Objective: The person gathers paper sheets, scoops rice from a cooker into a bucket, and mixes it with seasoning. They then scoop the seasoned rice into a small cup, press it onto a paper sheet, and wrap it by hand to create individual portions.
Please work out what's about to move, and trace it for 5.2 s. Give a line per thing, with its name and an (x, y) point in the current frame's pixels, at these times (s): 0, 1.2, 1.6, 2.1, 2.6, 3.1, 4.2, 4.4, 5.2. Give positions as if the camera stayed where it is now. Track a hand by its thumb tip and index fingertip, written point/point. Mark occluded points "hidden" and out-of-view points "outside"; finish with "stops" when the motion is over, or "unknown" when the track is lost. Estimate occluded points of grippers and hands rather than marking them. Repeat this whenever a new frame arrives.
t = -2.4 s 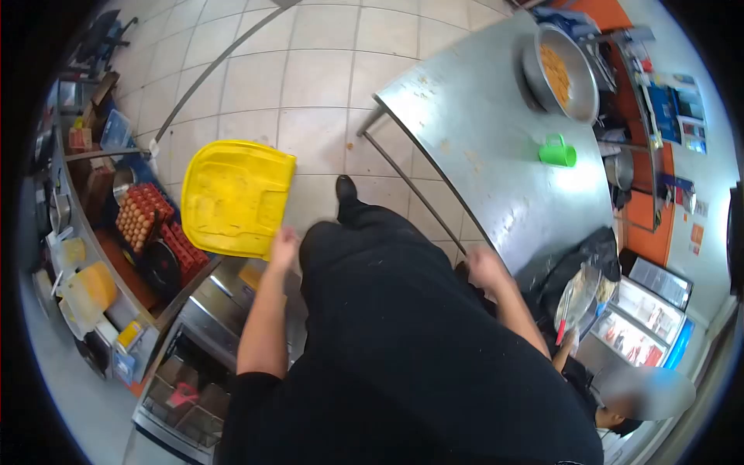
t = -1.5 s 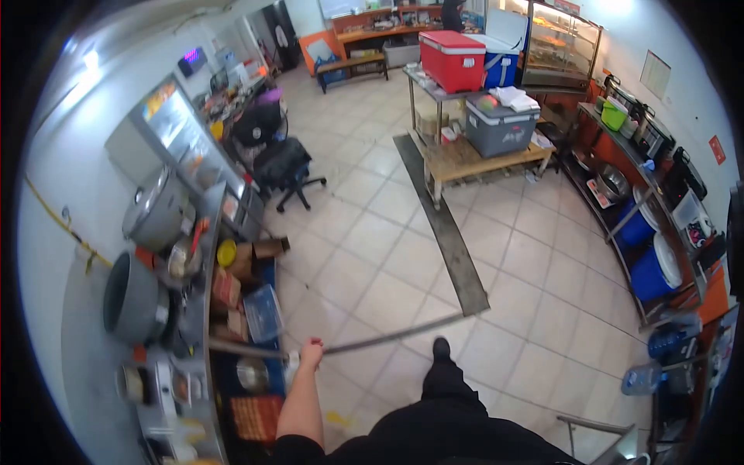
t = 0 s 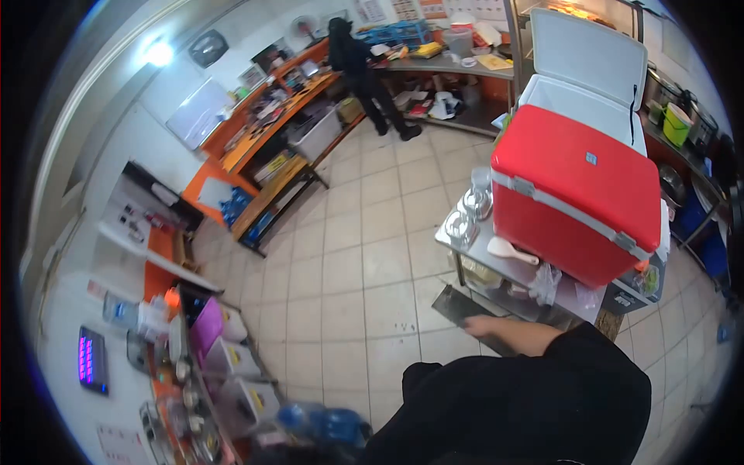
left hand: (383, 425)/(383, 421) (411, 186)/(412, 189) (439, 185)/(441, 189) (397, 202)/(395, 200) (419, 296)/(419, 297) (506, 379)/(502, 377) (641, 236)/(624, 240) (648, 235)/(635, 245) (664, 215)/(659, 210)
right hand: (468, 335)/(467, 330) (541, 136)/(563, 146) (550, 150)/(567, 159) (512, 135)/(515, 140) (571, 259)/(571, 250) (613, 437)/(610, 433) unknown

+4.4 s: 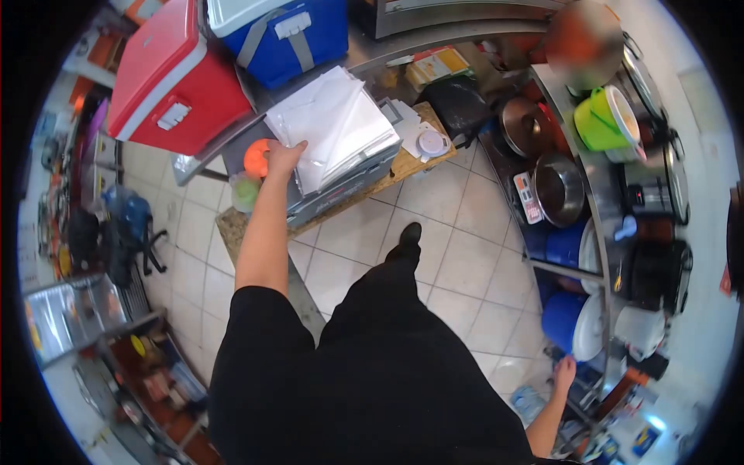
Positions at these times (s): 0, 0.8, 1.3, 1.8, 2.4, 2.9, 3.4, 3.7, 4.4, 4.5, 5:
stack of white wrapping papers: hidden (369, 123) (347, 116) (377, 136) (600, 194) stops
translucent white plastic wrapping: (322, 123) (327, 110) (318, 73) (318, 104) (341, 119) stops
steel rice cooker lid with black handle: hidden hidden hidden hidden (676, 185) (672, 177) (664, 183) (705, 254) (699, 251) (702, 244) (685, 193)
left hand: (305, 146)/(282, 146) (358, 141)/(357, 129) (329, 105)/(328, 97) (341, 135)/(342, 116) (593, 181)/(605, 177) (609, 196)/(615, 186) (610, 194)/(615, 184) unknown
right hand: (561, 359)/(562, 355) (406, 121)/(402, 125) (372, 111)/(377, 119) (403, 138)/(395, 134) (604, 218)/(600, 217) (697, 169)/(700, 162) (686, 151)/(685, 135) unknown

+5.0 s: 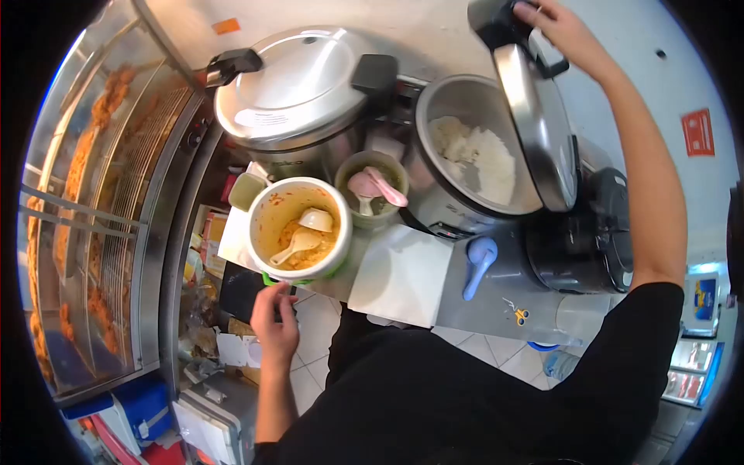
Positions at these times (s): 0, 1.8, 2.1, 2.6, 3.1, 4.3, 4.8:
blue rice scoop: (480, 259) (486, 260) (485, 258) (504, 265) (398, 381) outside (319, 448)
steel rice cooker lid with black handle: (535, 122) (517, 170) (517, 170) (517, 170) (517, 170) hidden hidden
left hand: (284, 299)/(284, 285) (581, 362)/(587, 328) (330, 381)/(314, 374) (245, 402)/(248, 403) (244, 371)/(244, 372) (448, 378)/(448, 373) (456, 443)/(457, 437)
right hand: (522, 12)/(519, 14) (464, 274)/(482, 269) (466, 263)/(486, 263) (498, 276)/(501, 276) (396, 393)/(402, 394) outside (322, 447)/(317, 439)

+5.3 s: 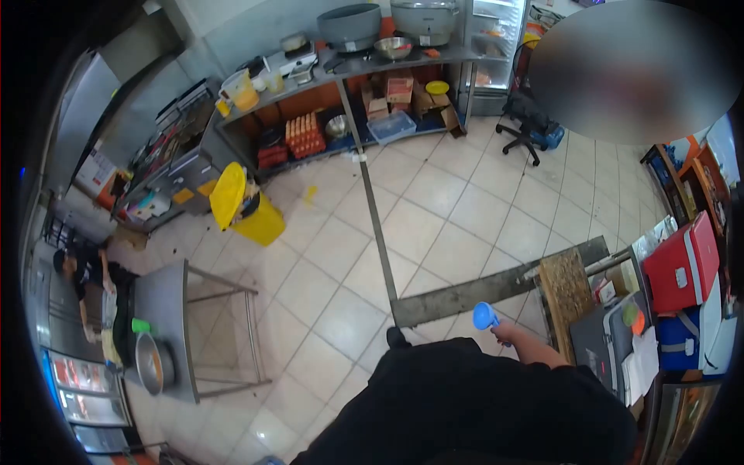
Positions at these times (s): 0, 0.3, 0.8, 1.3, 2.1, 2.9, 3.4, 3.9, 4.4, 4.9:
blue rice scoop: (486, 317) (477, 289) (479, 199) (445, 127) (456, 93) (459, 106) (390, 220) (363, 278) hidden hidden
left hand: (355, 418)/(351, 418) (317, 265)/(318, 268) (345, 244)/(343, 251) (353, 118)/(352, 123) (378, 62)/(379, 65) (382, 66)/(384, 73) (387, 111)/(387, 115) (427, 181)/(416, 189) (506, 214)/(504, 216) unknown
right hand: (491, 331)/(496, 334) (479, 303)/(482, 305) (482, 206)/(485, 211) (447, 130)/(451, 134) (460, 94)/(462, 97) (456, 108)/(456, 114) (377, 213)/(373, 214) (351, 269)/(349, 271) (373, 289)/(369, 287) unknown

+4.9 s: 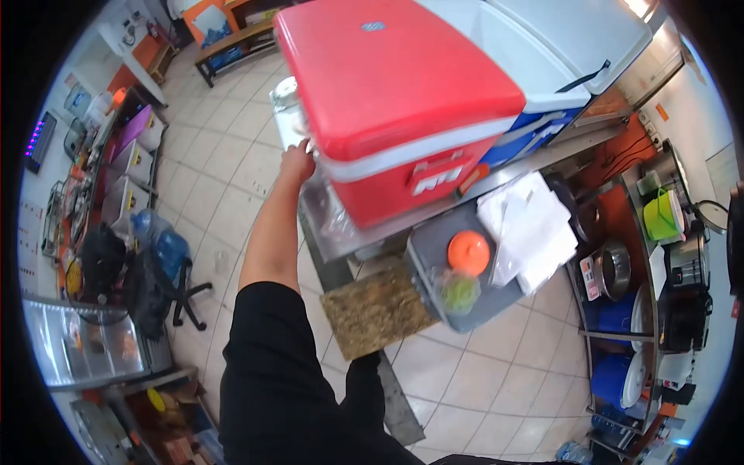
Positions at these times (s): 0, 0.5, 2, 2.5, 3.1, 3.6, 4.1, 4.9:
blue rice scoop: hidden hidden (580, 357) (642, 311) (689, 191) (675, 175) (690, 184) (690, 184)
white rice paddle: (302, 128) hidden hidden (651, 190) (661, 145) (668, 159) (689, 169) (687, 172)
rounded portion of white rice: hidden hidden hidden hidden hidden (673, 171) (690, 178) (691, 181)

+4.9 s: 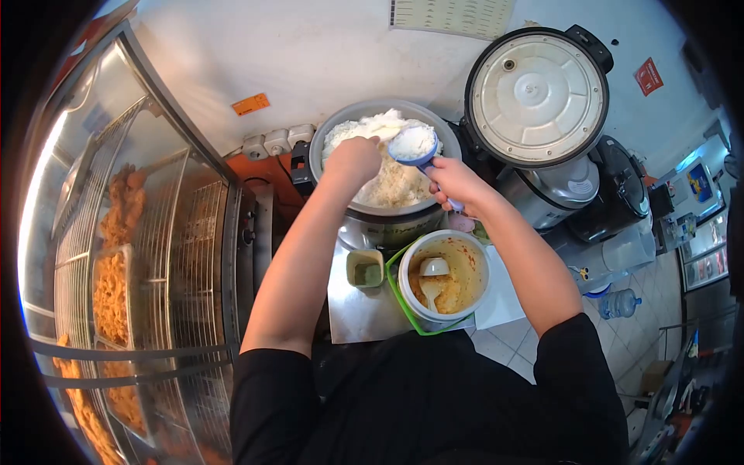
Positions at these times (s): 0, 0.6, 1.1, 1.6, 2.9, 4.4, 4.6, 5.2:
blue rice scoop: (416, 149) (546, 246) (507, 277) (558, 249) stops
white rice paddle: (384, 131) (379, 166) (379, 166) (379, 166) hidden hidden hidden hidden
rounded portion of white rice: (412, 143) (545, 241) (523, 263) (507, 278) (512, 291) stops
single white wrapping sheet: (500, 295) (500, 295) (500, 295) (500, 295) (509, 293) stops
left hand: (374, 149)/(366, 157) (419, 263)/(417, 266) (437, 319)/(417, 312) (502, 315)/(499, 308) (498, 297)/(489, 298) (507, 313)/(508, 307) (505, 314)/(505, 304) (502, 306)/(497, 300)
right hand: (427, 171)/(421, 173) (552, 265)/(544, 271) (523, 295)/(521, 277) (553, 280)/(556, 266) (523, 281)/(524, 277) (532, 296)/(528, 294) (533, 297)/(530, 291) (520, 298)/(519, 289)

